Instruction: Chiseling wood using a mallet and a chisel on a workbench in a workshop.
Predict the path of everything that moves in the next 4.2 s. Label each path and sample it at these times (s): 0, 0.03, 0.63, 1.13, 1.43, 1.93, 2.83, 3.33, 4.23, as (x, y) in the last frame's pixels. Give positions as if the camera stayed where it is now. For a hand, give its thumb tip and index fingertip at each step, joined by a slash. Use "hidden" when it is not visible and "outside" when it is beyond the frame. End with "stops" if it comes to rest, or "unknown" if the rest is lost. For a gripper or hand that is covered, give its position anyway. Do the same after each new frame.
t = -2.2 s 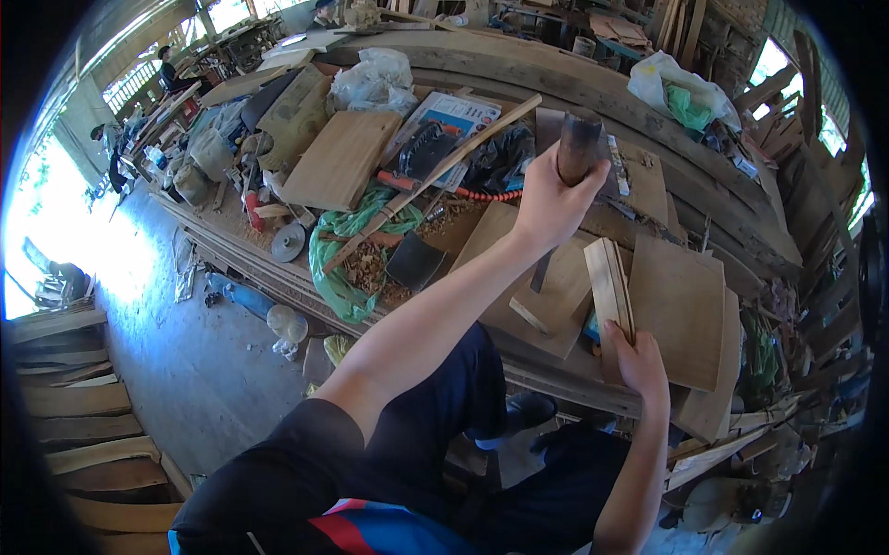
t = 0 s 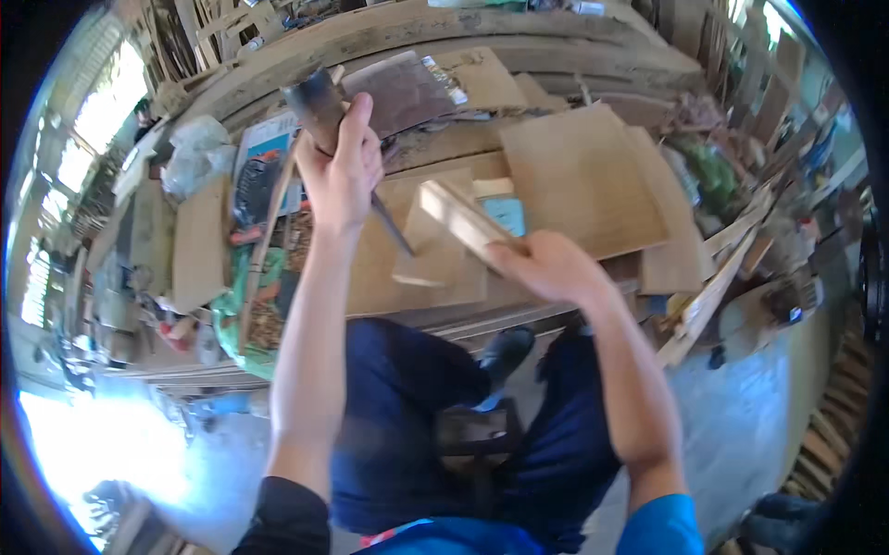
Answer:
chisel with dark wooden handle: (331, 133) (329, 132) (322, 136) (336, 138) (338, 133) (331, 131) (312, 134) (316, 141) (325, 139)
wooden stick mallet: (469, 225) (475, 221) (470, 222) (477, 223) (475, 223) (475, 224) (463, 233) (469, 232) (486, 212)
left hand: (362, 97)/(360, 140) (357, 94)/(360, 149) (354, 95)/(352, 157) (369, 104)/(367, 123) (371, 104)/(371, 131) (366, 103)/(362, 134) (342, 98)/(343, 146) (341, 102)/(343, 155) (359, 103)/(356, 159)
right hand: (492, 245)/(530, 276) (496, 243)/(531, 277) (491, 251)/(530, 264) (492, 254)/(526, 271) (493, 256)/(529, 266) (495, 251)/(531, 261) (483, 262)/(521, 268) (485, 263)/(526, 265) (502, 242)/(535, 237)

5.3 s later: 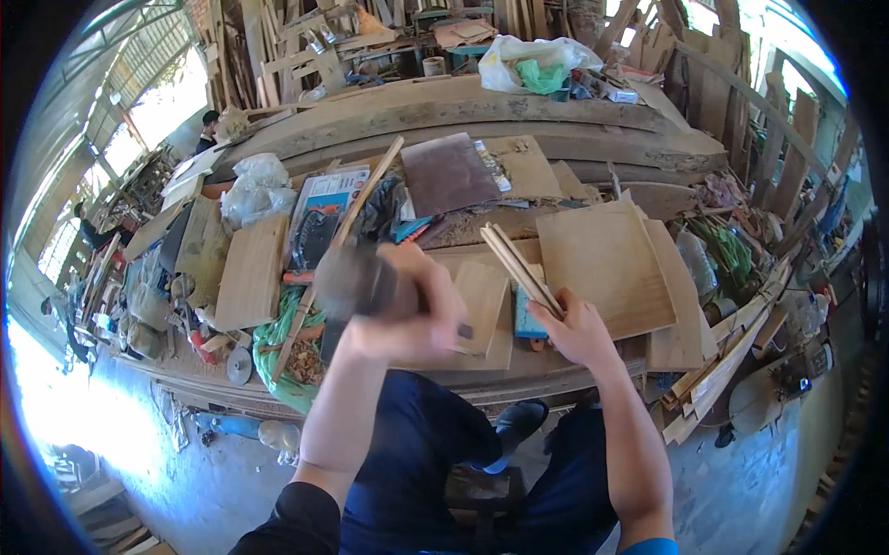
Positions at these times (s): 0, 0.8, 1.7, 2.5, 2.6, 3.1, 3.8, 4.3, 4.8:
chisel with dark wooden handle: (389, 294) (398, 435) (380, 222) (433, 279) (437, 287) (459, 280) (444, 291) stops
left hand: (445, 347)/(439, 333) (441, 520)/(486, 503) (414, 193)/(406, 215) (428, 191)/(431, 197) (433, 193)/(436, 202) (481, 175)/(460, 209) (455, 181)/(442, 211) stops

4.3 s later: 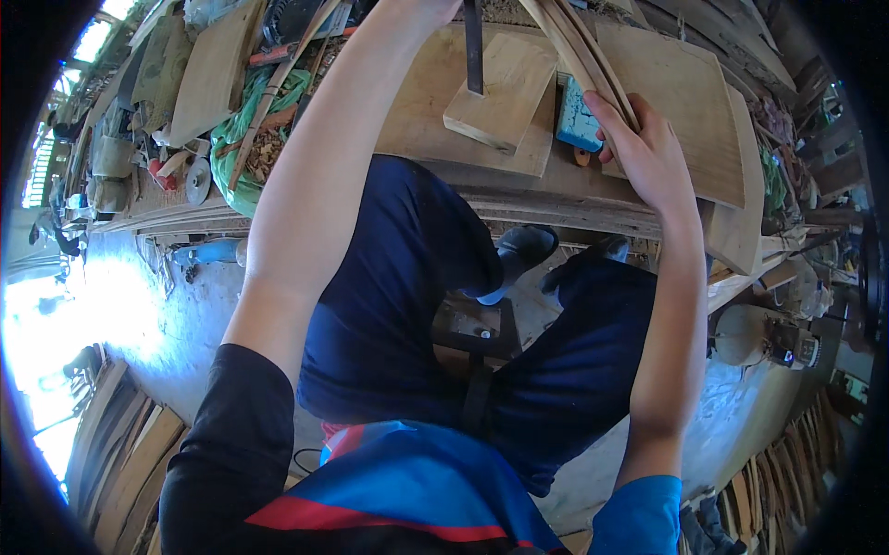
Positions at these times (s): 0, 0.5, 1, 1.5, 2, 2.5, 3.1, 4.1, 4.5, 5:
chisel with dark wooden handle: (474, 42) (471, 41) (470, 40) (472, 34) (483, 51) (482, 58) (473, 55) (473, 85) (476, 73) (481, 55)
wooden stick mallet: (585, 58) (583, 57) (585, 58) (578, 56) (582, 56) (587, 63) (593, 71) (609, 93) (604, 83) (597, 70)

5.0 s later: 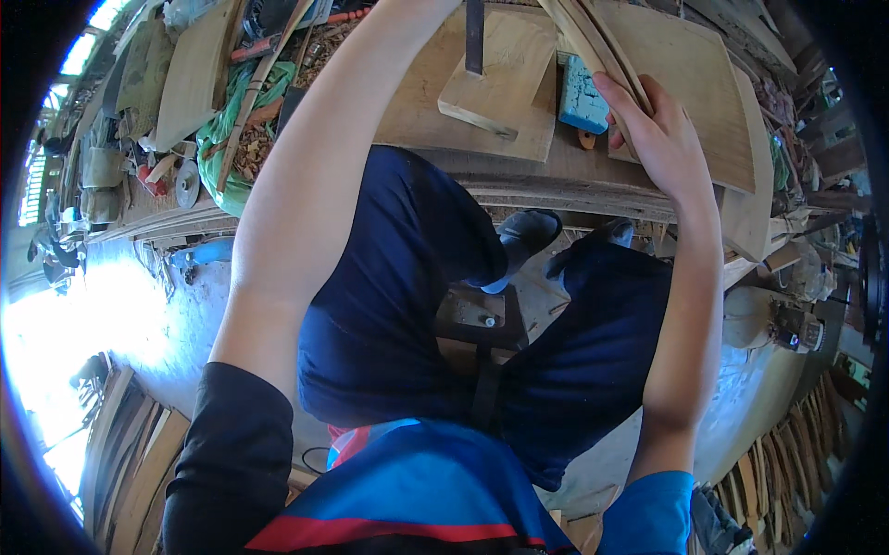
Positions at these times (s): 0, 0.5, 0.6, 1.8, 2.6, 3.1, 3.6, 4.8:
wooden stick mallet: (600, 47) (601, 48) (600, 49) (602, 53) (603, 54) (604, 52) (603, 53) (663, 6)
right hand: (598, 81)/(615, 104) (597, 82)/(614, 102) (596, 81)/(614, 101) (594, 81)/(615, 102) (596, 81)/(615, 100) (598, 79)/(616, 99) (596, 80)/(615, 101) (668, 54)/(659, 75)

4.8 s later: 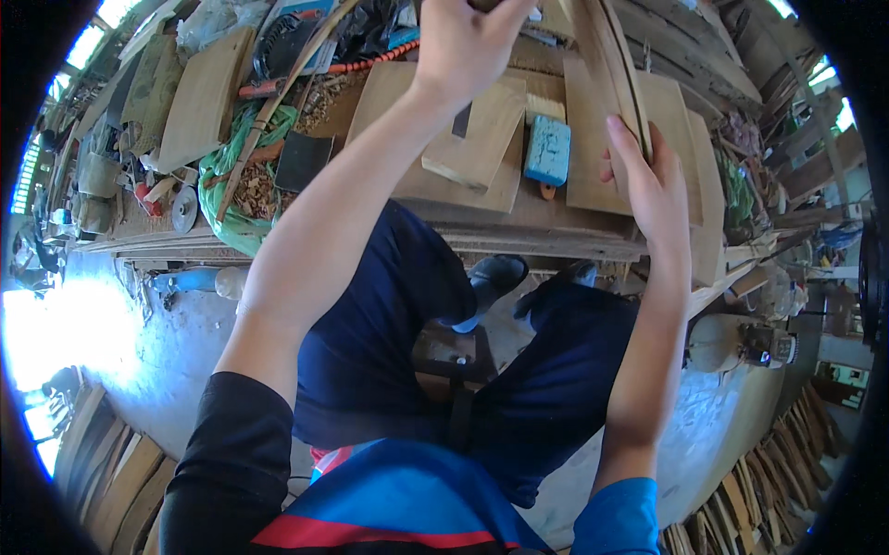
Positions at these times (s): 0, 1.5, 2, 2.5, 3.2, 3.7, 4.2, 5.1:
chisel with dark wooden handle: (463, 118) outside (501, 3) outside (428, 88) (450, 102) (450, 104) (446, 117)
wooden stick mallet: (614, 72) hidden hidden hidden (696, 37) (633, 82) (635, 92) (630, 108)
left hand: outside outside (535, 3)/outside (562, 4)/(545, 0) outside outside outside outside

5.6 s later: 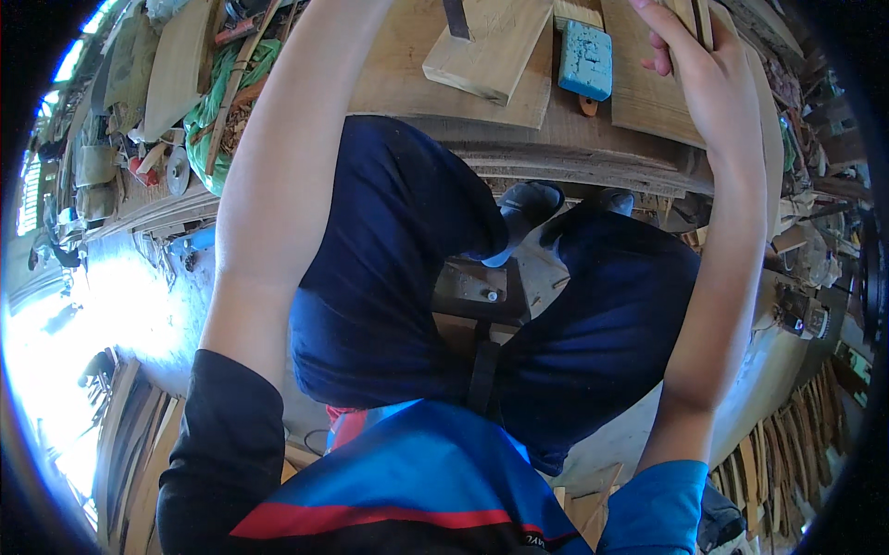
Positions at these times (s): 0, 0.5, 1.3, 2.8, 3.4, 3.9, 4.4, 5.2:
chisel with dark wooden handle: (456, 17) (465, 23) (460, 22) (456, 12) (440, 11) outside outside outside
wooden stick mallet: (693, 18) (701, 33) (699, 29) (691, 23) hidden hidden hidden outside

